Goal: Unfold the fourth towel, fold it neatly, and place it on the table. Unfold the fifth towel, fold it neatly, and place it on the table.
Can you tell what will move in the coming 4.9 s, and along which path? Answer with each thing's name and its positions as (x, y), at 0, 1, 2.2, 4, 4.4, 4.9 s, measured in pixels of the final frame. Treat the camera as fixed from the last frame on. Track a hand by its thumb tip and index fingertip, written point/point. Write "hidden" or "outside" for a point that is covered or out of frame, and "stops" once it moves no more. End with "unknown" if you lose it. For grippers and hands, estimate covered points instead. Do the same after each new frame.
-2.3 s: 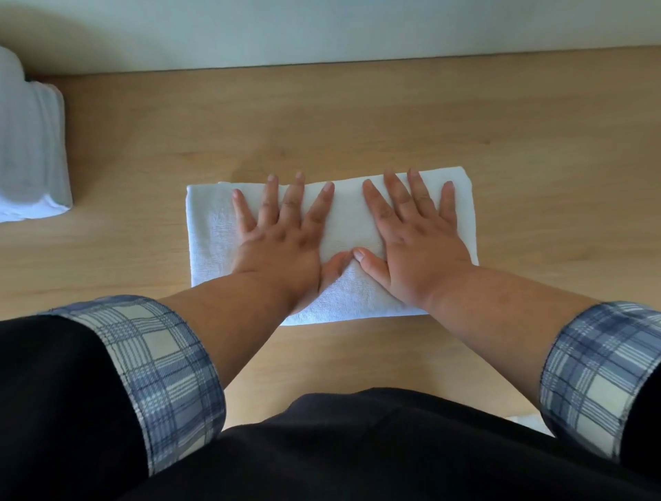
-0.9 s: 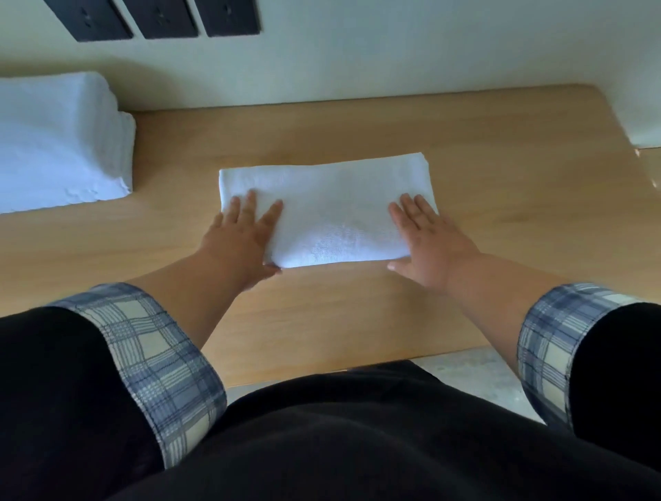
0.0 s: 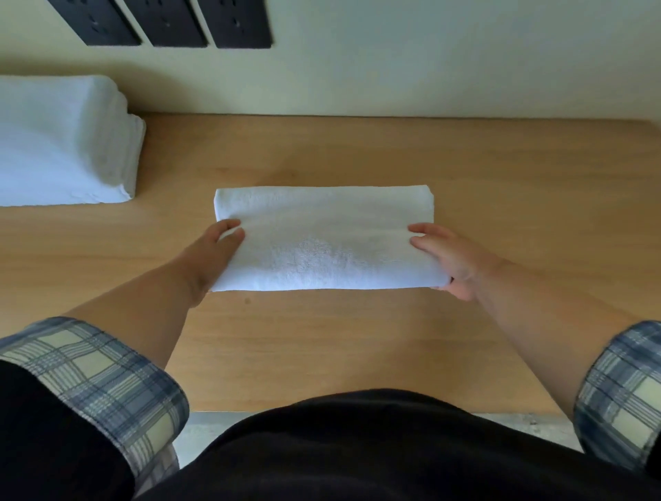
white folded hand towel: (326, 238) (45, 197) outside outside stops
left hand: (242, 227)/(241, 220) outside outside unknown
right hand: (406, 241)/(403, 229) (183, 225)/(159, 182) (38, 90)/(10, 58) unknown

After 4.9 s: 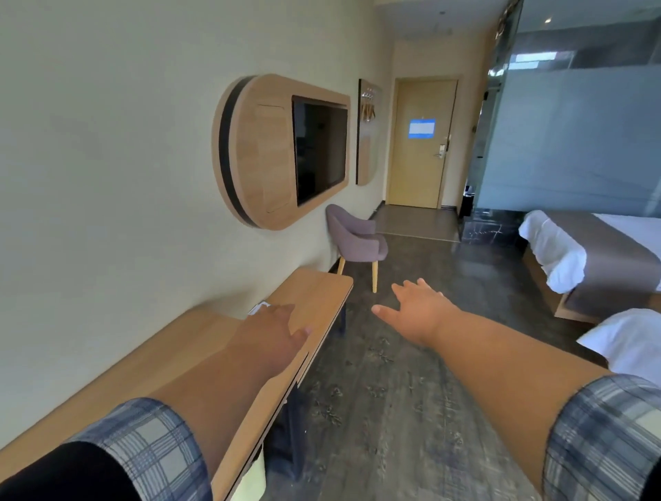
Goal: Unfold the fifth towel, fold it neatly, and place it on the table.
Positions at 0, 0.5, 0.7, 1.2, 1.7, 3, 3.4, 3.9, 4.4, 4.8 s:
white folded hand towel: (258, 307) (258, 307) (258, 307) (258, 307) (258, 307) (268, 300) (260, 273) (214, 311) (202, 381) (217, 400)
left hand: (308, 323)/(291, 303) (338, 279)/(325, 267) (335, 279)/(317, 271) (308, 303)/(291, 300) (289, 317)/(275, 316) (255, 312)/(251, 311) (247, 276)/(240, 278) (189, 326)/(185, 316) (189, 450)/(180, 428) (225, 443)/(205, 455)
right hand: (373, 305)/(394, 284) (389, 272)/(401, 258) (384, 262)/(389, 248) (330, 283)/(323, 271) (298, 306)/(290, 300) (278, 289)/(276, 286) (261, 262)/(258, 261) (224, 288)/(219, 288) (235, 334)/(224, 350) (251, 372)/(244, 372)

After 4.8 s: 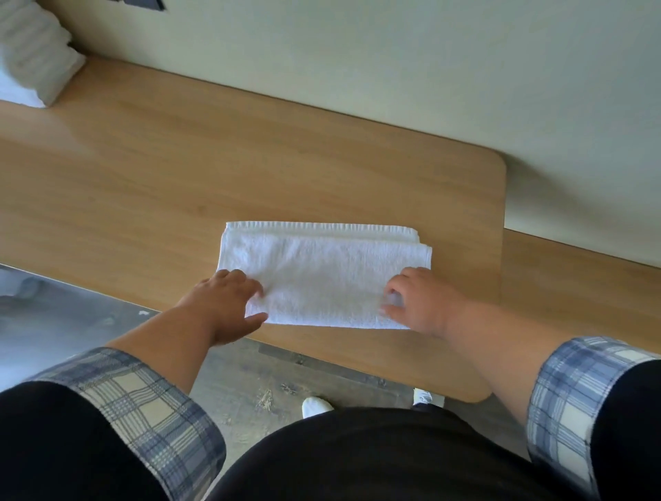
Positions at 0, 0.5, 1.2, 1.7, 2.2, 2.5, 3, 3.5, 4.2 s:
white folded hand towel: (324, 276) (325, 276) (314, 248) (319, 251) (316, 241) (318, 239) (315, 230) (317, 236) (321, 219)
left hand: (265, 314)/(262, 291) (235, 251)/(231, 226) (222, 206)/(222, 203) (234, 227)/(239, 225) (231, 204)/(241, 219) (225, 215)/(231, 203) (306, 265)/(314, 232) (275, 224)/(264, 187) (226, 219)/(262, 197)
right hand: (381, 309)/(388, 294) (399, 258)/(410, 242) (412, 207)/(423, 195) (414, 233)/(418, 237) (415, 236)/(420, 233) (416, 237)/(423, 236) (313, 270)/(330, 236) (343, 282)/(368, 238) (405, 259)/(388, 238)

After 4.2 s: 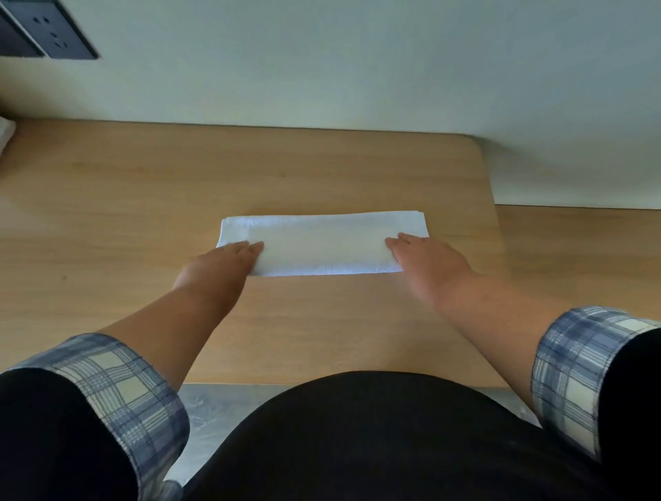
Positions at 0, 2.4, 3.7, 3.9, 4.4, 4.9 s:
white folded hand towel: (324, 244) outside outside outside outside outside
left hand: (226, 268)/(257, 235) outside outside outside outside outside
right hand: (418, 264)/(395, 246) outside outside outside outside outside

